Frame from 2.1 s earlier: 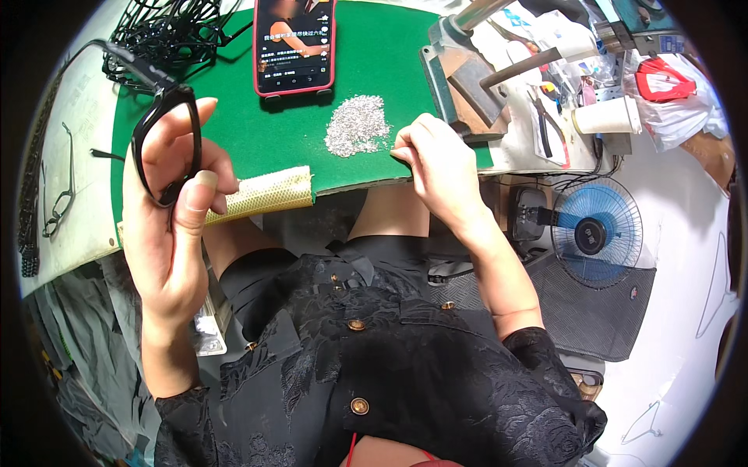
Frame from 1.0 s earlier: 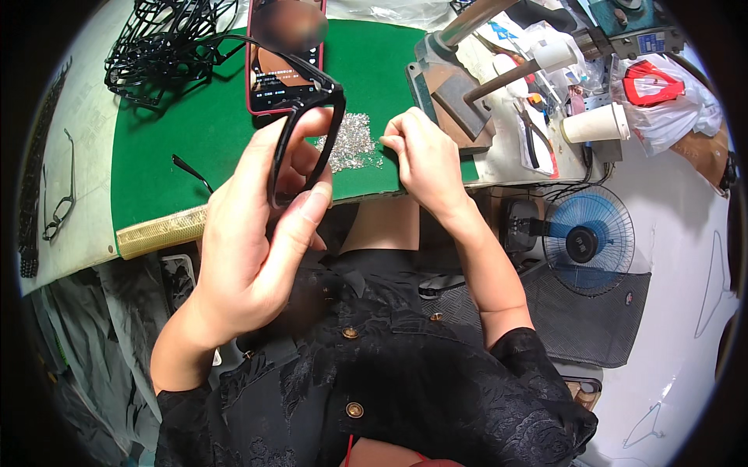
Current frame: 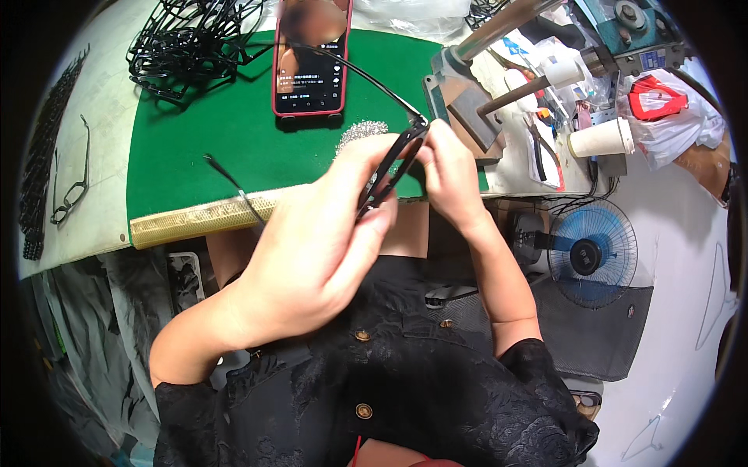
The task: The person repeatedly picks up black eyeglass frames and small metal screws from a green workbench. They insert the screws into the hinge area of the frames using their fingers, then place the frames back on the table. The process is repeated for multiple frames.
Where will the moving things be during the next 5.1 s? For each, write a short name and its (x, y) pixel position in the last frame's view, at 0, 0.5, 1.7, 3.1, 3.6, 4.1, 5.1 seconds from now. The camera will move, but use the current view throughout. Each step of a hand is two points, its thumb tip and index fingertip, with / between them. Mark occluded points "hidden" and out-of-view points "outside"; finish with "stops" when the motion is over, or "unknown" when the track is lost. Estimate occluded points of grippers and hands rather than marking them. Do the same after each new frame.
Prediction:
black eyeglass frame: (392, 169) (454, 202) (448, 202) (369, 149) (400, 157) (453, 201) (542, 110)
left hand: (377, 212)/(395, 136) (461, 246)/(466, 180) (460, 240)/(472, 191) (399, 168)/(396, 118) (425, 190)/(428, 137) (468, 236)/(473, 187) (562, 99)/(547, 75)
right hand: (414, 148)/(421, 147) (497, 160)/(489, 154) (492, 167)/(483, 164) (410, 175)/(412, 170) (404, 171)/(412, 170) (485, 159)/(489, 160) (541, 144)/(540, 142)

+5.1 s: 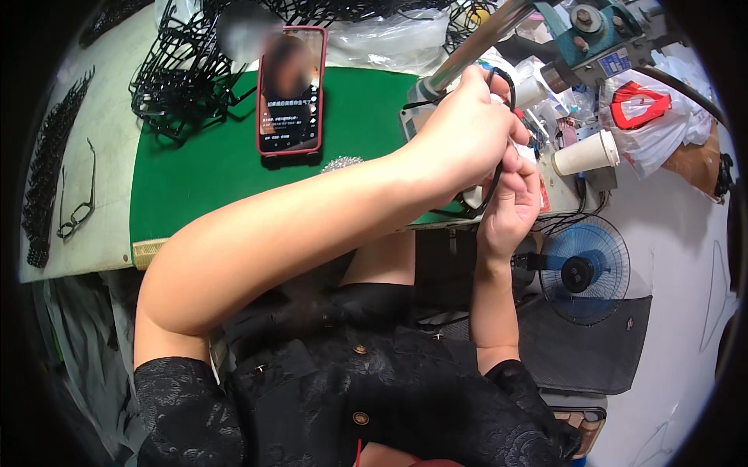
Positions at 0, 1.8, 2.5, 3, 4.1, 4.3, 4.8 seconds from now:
black eyeglass frame: (500, 134) (531, 128) (501, 101) (430, 149) (116, 216) (101, 226) (114, 216)
left hand: (517, 121)/(506, 98) (546, 117)/(535, 110) (506, 116)/(504, 99) (398, 178)/(409, 161) (79, 189)/(66, 163) (69, 198)/(74, 172) (77, 190)/(63, 178)

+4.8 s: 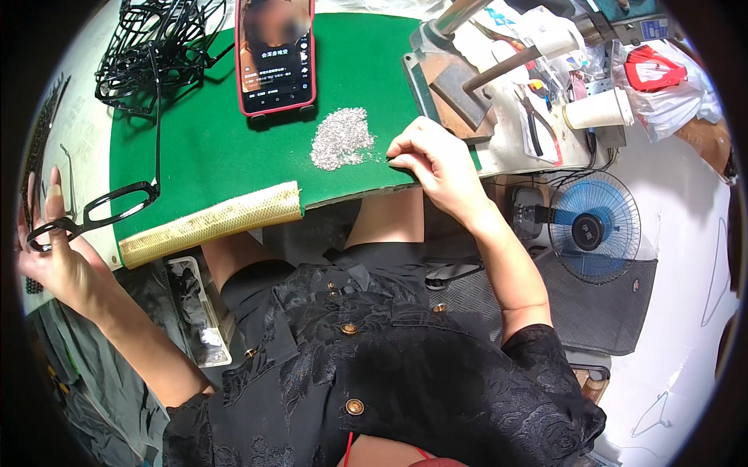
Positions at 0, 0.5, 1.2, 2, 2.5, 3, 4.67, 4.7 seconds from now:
black eyeglass frame: (93, 218) (84, 247) (375, 135) (464, 191) (460, 196) (463, 197) (341, 156) (336, 151)
left hand: (51, 205)/(37, 196) (35, 226)/(45, 237) (380, 199)/(380, 111) (458, 247)/(462, 178) (458, 249)/(463, 193) (464, 252)/(473, 191) (368, 177)/(372, 107) (367, 173)/(370, 104)
right hand: (397, 158)/(398, 151) (389, 160)/(396, 153) (446, 127)/(443, 132) (485, 140)/(480, 138) (480, 145)/(476, 146) (496, 151)/(482, 143) (404, 158)/(409, 155) (402, 160)/(407, 156)

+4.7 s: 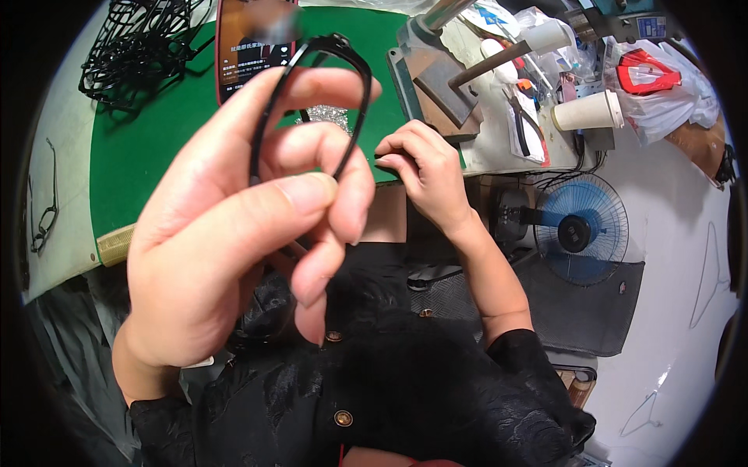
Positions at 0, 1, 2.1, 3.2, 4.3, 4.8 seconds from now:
black eyeglass frame: (304, 140) (454, 193) (461, 195) (528, 83) (555, 91) (557, 93)
left hand: (332, 162)/(347, 93) (456, 246)/(468, 189) (457, 247)/(469, 194) (548, 69)/(533, 51) (581, 64)/(576, 64) (577, 64)/(573, 62)
right hand: (384, 157)/(390, 153) (473, 146)/(486, 144) (462, 156)/(485, 145) (543, 130)/(538, 130) (666, 120)/(657, 112) unknown

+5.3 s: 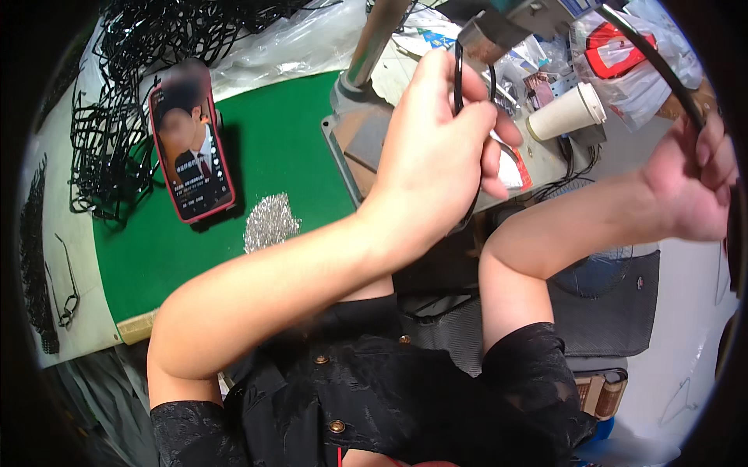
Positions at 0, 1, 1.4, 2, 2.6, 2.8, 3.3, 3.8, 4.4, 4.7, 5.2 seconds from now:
black eyeglass frame: (477, 117) (350, 145) (342, 202) (100, 283) (77, 356) (73, 317) (71, 280) stops
black eyeglass frame: hidden hidden hidden hidden hidden hidden hidden hidden (46, 196) (66, 281) (150, 299)
left hand: (493, 107)/(485, 97) (333, 206)/(327, 193) (281, 268)/(303, 222) (64, 282)/(56, 233) (57, 362)/(55, 347) (64, 327)/(65, 326) (65, 305)/(55, 302) (90, 227)/(86, 207) (49, 141)/(59, 130) (44, 269)/(58, 209) (159, 309)/(128, 235)

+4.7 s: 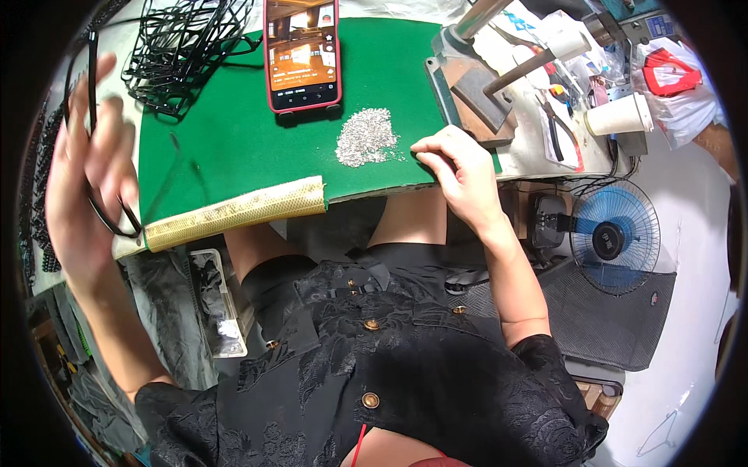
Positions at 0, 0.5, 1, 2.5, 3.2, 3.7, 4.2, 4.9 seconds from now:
black eyeglass frame: (99, 146) (217, 176) (233, 156) (450, 199) (455, 200) (450, 204) (447, 202) (503, 122)
left hand: (77, 116)/(118, 65) (233, 182)/(205, 102) (251, 182)/(244, 123) (448, 252)/(454, 173) (458, 248)/(472, 185) (459, 250)/(469, 191) (457, 246)/(470, 191) (543, 98)/(532, 82)
right hand: (421, 155)/(420, 150) (411, 159)/(410, 153) (402, 159)/(410, 154) (468, 146)/(478, 142) (493, 146)/(494, 145) (480, 165)/(490, 153) (486, 161)/(489, 148) (561, 100)/(552, 81)

